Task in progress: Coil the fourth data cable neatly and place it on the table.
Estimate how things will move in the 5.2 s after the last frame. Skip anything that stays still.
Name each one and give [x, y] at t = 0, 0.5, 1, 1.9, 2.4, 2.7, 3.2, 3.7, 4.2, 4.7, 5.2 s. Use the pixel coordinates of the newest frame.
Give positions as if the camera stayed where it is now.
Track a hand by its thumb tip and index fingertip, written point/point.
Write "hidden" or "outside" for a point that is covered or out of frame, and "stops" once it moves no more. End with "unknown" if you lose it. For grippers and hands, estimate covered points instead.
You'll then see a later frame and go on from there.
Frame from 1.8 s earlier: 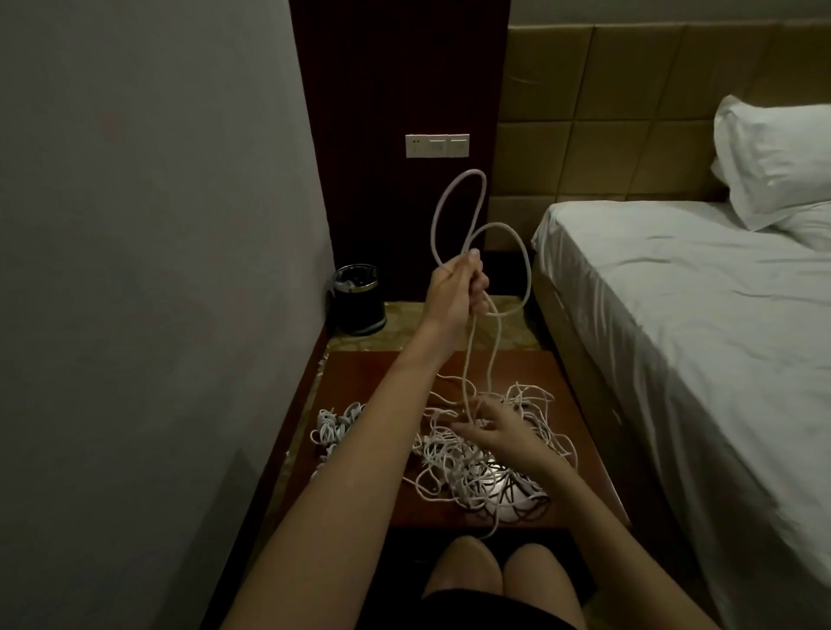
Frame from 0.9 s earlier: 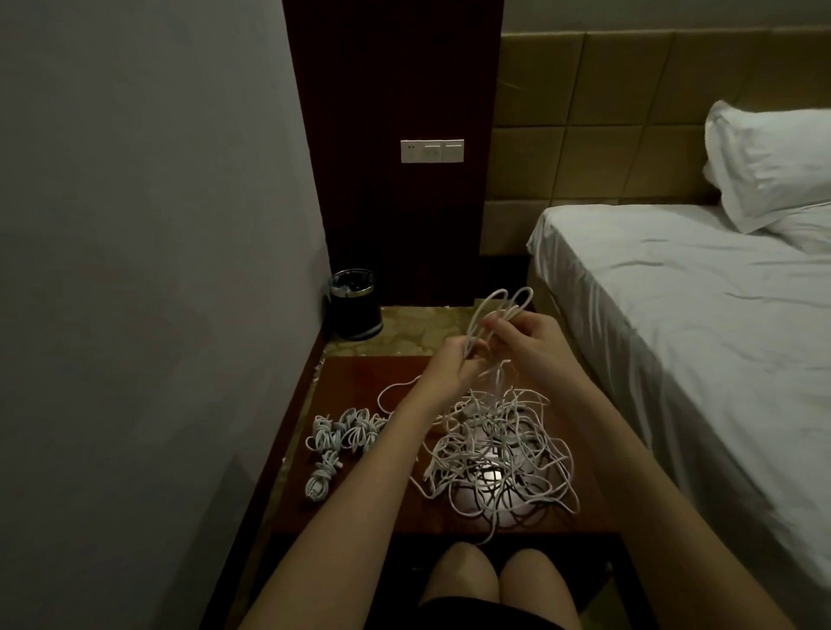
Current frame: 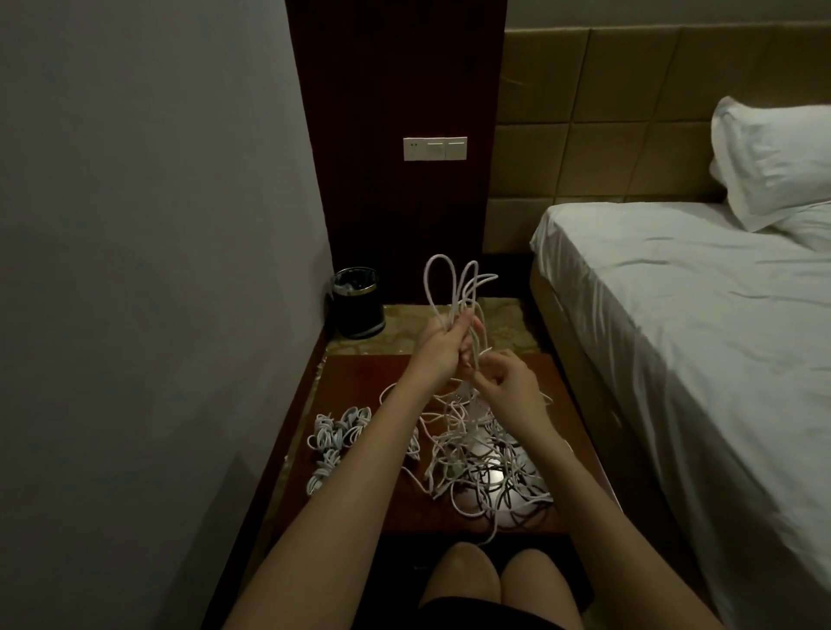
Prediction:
white data cable: [460, 301] [442, 279] [412, 273] [471, 344] [484, 368] [503, 391] [545, 454] [545, 444] [512, 452] [532, 509] [512, 607]
left hand: [471, 311]/[479, 334] [457, 281]/[475, 301] [421, 273]/[440, 293] [469, 336]/[490, 355] [474, 363]/[500, 385] [485, 377]/[505, 414] [500, 461]/[483, 444] [521, 472]/[542, 477] [472, 441]/[499, 442] [452, 469]/[456, 445] [520, 488]/[536, 517]
right hand: [464, 370]/[470, 375] [459, 362]/[482, 332] [499, 358]/[489, 363] [523, 319]/[516, 321] [556, 380]/[537, 383] [531, 427]/[526, 424] [566, 409]/[559, 432] [570, 411]/[555, 427] [542, 442]/[543, 488] [541, 478]/[548, 475] [541, 485]/[532, 475]

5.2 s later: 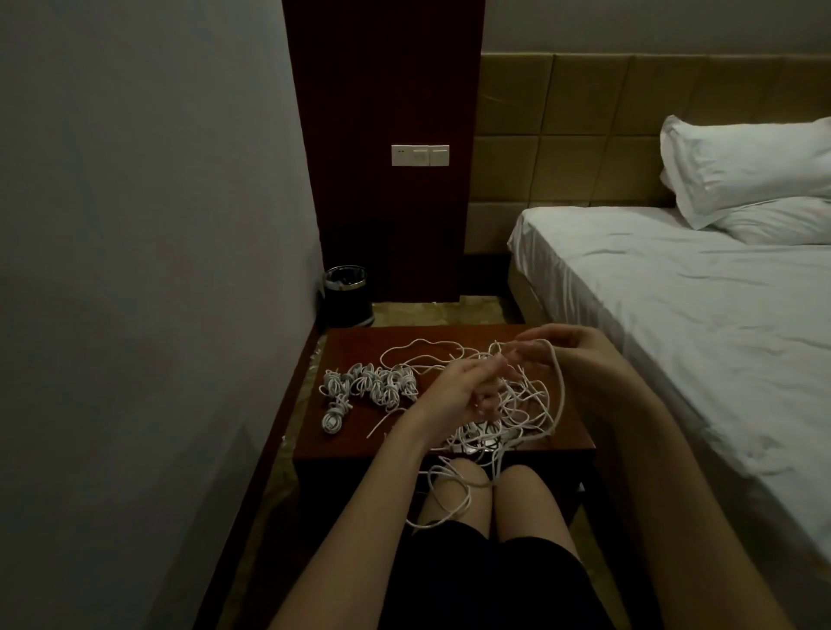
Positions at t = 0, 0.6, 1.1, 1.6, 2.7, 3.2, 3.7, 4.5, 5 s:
white data cable: [500, 435] [468, 468] [462, 460] [454, 492] [484, 538] [508, 550] [503, 559] [448, 534] [438, 550]
left hand: [504, 356]/[516, 377] [485, 366]/[521, 367] [444, 377]/[478, 405] [401, 406]/[429, 446] [491, 449]/[523, 479] [512, 477]/[543, 519] [540, 535]/[545, 592] [415, 454]/[437, 490] [420, 456]/[434, 498]
right hand: [518, 347]/[512, 342] [491, 373]/[484, 372] [473, 436]/[471, 436] [484, 511]/[477, 512] [467, 530]/[474, 507] [507, 501]/[507, 501] [501, 472]/[509, 483] [454, 519]/[466, 534] [443, 561]/[438, 555]

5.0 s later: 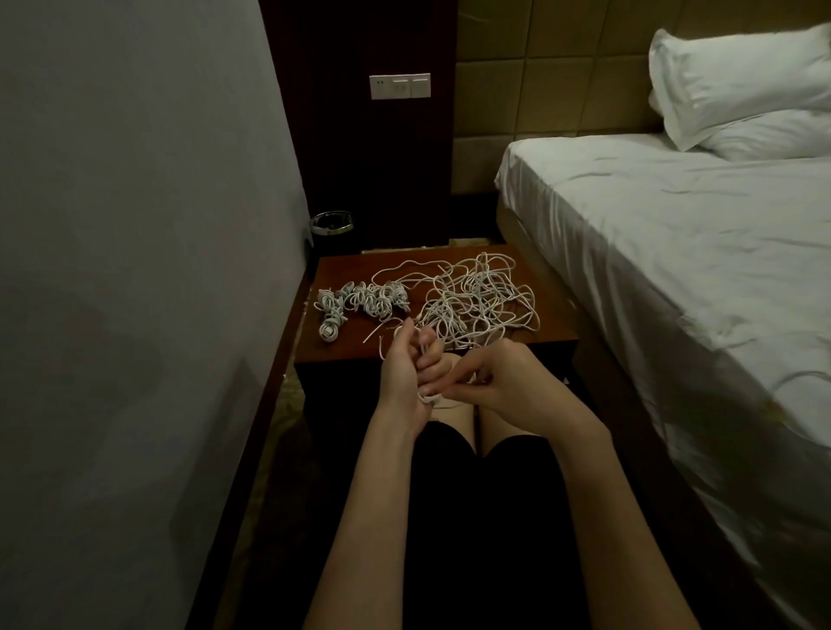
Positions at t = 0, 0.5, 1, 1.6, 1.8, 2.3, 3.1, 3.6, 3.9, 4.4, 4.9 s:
white data cable: [431, 387] [438, 379] [456, 372] [446, 373] [443, 374] [424, 377] [444, 390] [447, 387] [451, 396] [460, 387] [448, 373]
left hand: [412, 318]/[425, 345] [440, 313]/[456, 348] [474, 321]/[485, 363] [446, 323]/[482, 342] [427, 320]/[465, 326] [392, 316]/[411, 335] [459, 330]/[474, 365] [474, 330]/[481, 373] [498, 352]/[488, 392] [481, 339]/[490, 379] [426, 316]/[459, 345]
right hand: [436, 391]/[431, 388] [442, 374]/[436, 373] [473, 357]/[471, 351] [487, 333]/[483, 333] [484, 332]/[482, 334] [452, 384]/[456, 391] [429, 397]/[455, 368] [454, 370]/[461, 362] [467, 366]/[483, 365] [484, 333]/[483, 341] [459, 363]/[458, 369]

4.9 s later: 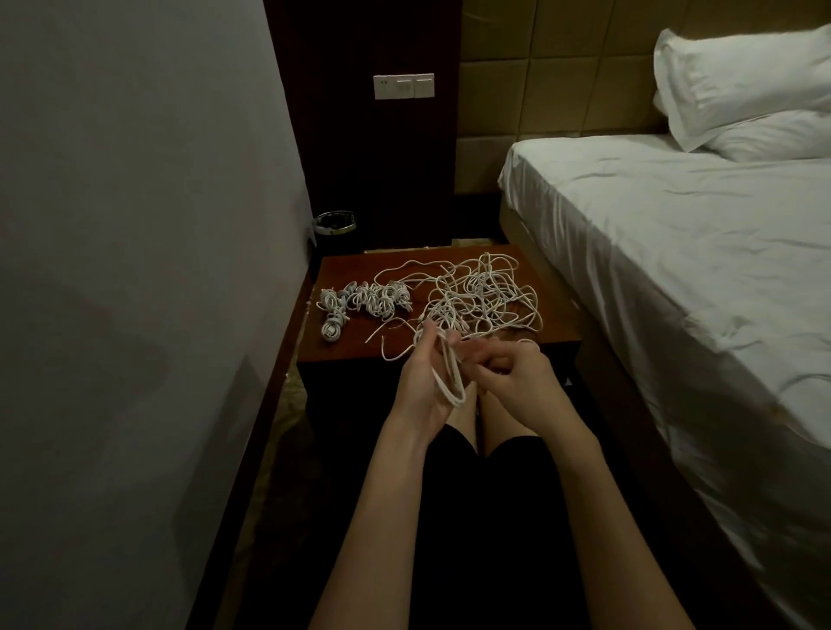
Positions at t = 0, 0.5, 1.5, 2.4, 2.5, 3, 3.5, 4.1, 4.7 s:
white data cable: [449, 374] [426, 382] [449, 391] [460, 399] [467, 398] [454, 376] [421, 371] [410, 367] [406, 370]
left hand: [428, 316]/[461, 346] [405, 316]/[423, 343] [465, 321]/[493, 364] [525, 380]/[496, 401] [525, 373]/[501, 406] [443, 322]/[493, 331] [390, 317]/[412, 346] [396, 317]/[413, 337] [390, 312]/[408, 332]
right hand: [461, 363]/[460, 369] [455, 390]/[455, 395] [437, 387]/[446, 370] [483, 368]/[494, 364] [489, 355]/[494, 356] [475, 354]/[475, 358] [459, 376]/[458, 380] [442, 380]/[436, 382] [453, 388]/[453, 386]

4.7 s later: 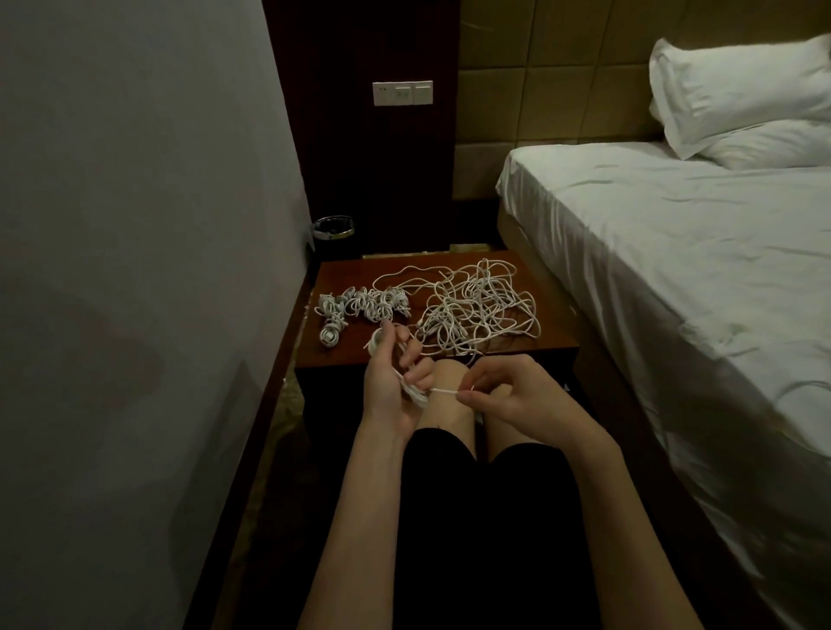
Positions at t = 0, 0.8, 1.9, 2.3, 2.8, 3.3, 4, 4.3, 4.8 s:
white data cable: [405, 377] [452, 406] [489, 415] [459, 369] [485, 357] [455, 346] [475, 342] [456, 354] [521, 368]
left hand: [389, 318]/[407, 339] [490, 344]/[499, 381] [496, 334]/[531, 385] [443, 330]/[445, 386] [464, 305]/[462, 364] [458, 330]/[460, 335] [438, 311]/[459, 293] [438, 335]/[450, 326] [501, 342]/[527, 323]
right hand: [452, 395]/[452, 393] [483, 370]/[481, 364] [504, 320]/[496, 368] [485, 349]/[514, 394] [469, 344]/[464, 369] [444, 342]/[456, 379] [463, 358]/[462, 382] [444, 349]/[456, 399] [508, 359]/[503, 362]

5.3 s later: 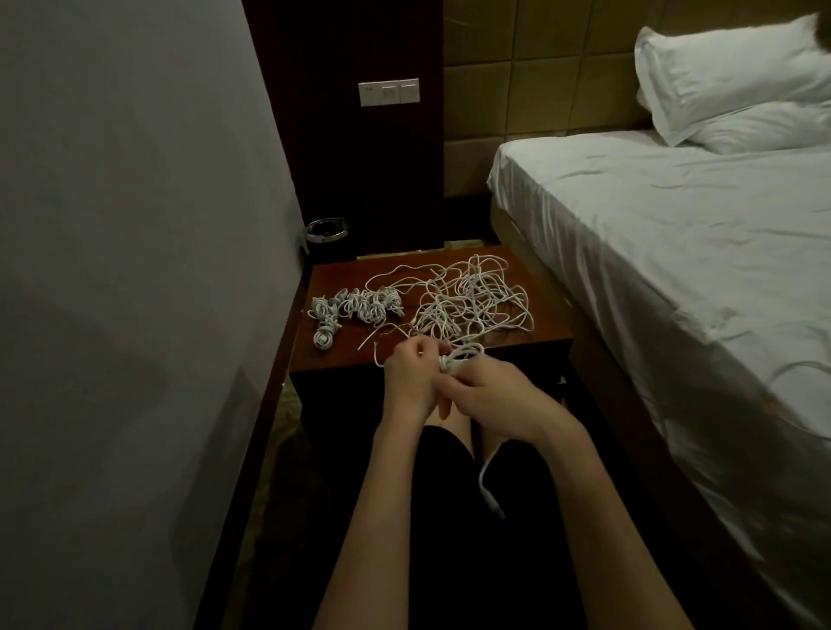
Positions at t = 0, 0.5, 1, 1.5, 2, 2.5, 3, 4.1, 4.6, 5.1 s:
white data cable: [457, 359] [498, 385] [451, 358] [482, 375] [461, 346] [463, 351] [436, 347] [455, 337] [476, 359] [479, 353]
left hand: [427, 338]/[448, 351] [490, 346]/[504, 325] [415, 324]/[438, 336] [464, 329]/[478, 310] [449, 328]/[475, 339] [451, 335]/[475, 350] [431, 325]/[452, 330] [456, 328]/[436, 315] [480, 339]/[461, 311] [479, 335]/[470, 320]
right hand: [432, 371]/[440, 414] [468, 348]/[474, 383] [435, 376]/[448, 424] [467, 344]/[462, 370] [466, 355]/[451, 374] [472, 349]/[476, 345] [459, 345]/[438, 349] [459, 332]/[461, 367] [481, 318]/[490, 329] [478, 322]/[489, 317]

